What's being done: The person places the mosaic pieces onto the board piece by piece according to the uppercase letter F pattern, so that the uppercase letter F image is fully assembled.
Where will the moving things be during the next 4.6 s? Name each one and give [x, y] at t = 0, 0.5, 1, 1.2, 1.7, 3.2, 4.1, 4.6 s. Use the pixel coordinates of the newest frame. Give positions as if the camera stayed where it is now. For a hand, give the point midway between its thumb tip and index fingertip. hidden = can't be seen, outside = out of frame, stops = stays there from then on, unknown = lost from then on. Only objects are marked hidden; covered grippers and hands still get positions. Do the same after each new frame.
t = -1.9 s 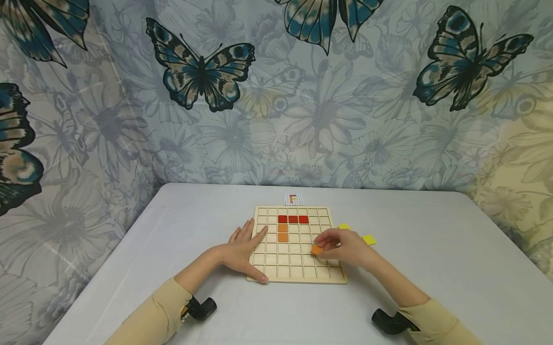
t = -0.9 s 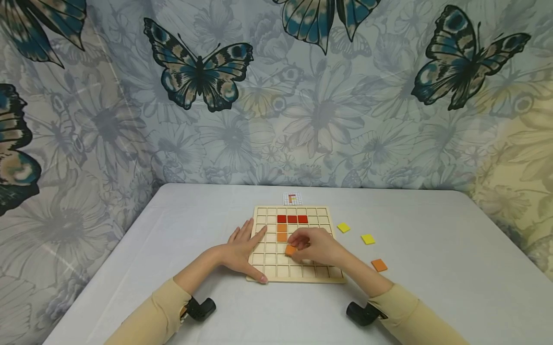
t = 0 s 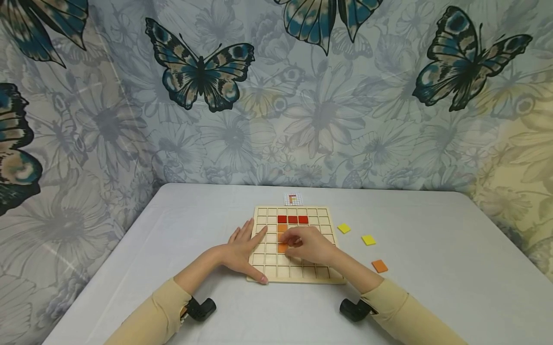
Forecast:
orange square tile: [379, 266] [379, 266] [379, 266] [379, 266] [379, 266] [364, 262] [349, 259] [330, 259]
right hand: [291, 248] [309, 248] [333, 249] [342, 250] [369, 258] [372, 264] [355, 260] [338, 259]

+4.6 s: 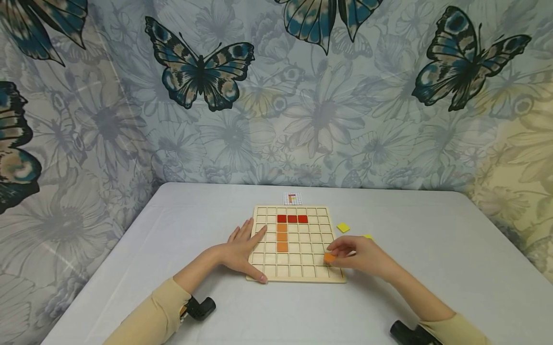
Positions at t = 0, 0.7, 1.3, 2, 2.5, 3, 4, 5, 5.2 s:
orange square tile: [329, 258] [308, 260] [292, 259] [282, 258] stops
right hand: [338, 259] [316, 261] [299, 262] [290, 261] [294, 256] [331, 234] [351, 230] [347, 229] [342, 230]

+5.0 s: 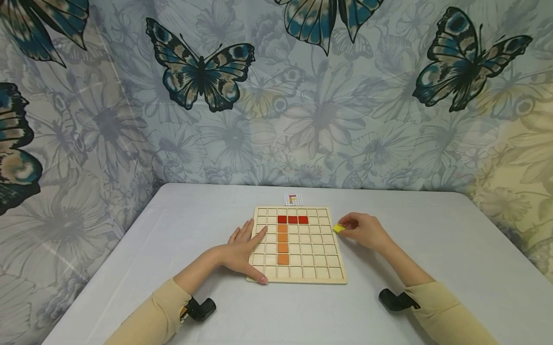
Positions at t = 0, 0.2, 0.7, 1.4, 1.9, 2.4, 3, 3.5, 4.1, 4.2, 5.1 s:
yellow square tile: [339, 228] [334, 229] [319, 234] [304, 238] [297, 238] stops
right hand: [348, 229] [342, 231] [327, 236] [314, 241] [306, 239] [303, 238] [316, 236] [341, 236] [369, 241] stops

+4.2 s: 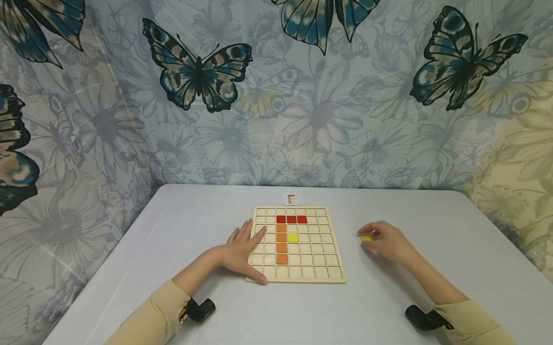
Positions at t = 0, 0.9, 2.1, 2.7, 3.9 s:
yellow square tile: [366, 239] [358, 236] [337, 237] [323, 237] [304, 236]
right hand: [369, 240] [367, 238] [348, 238] [332, 239] [314, 237]

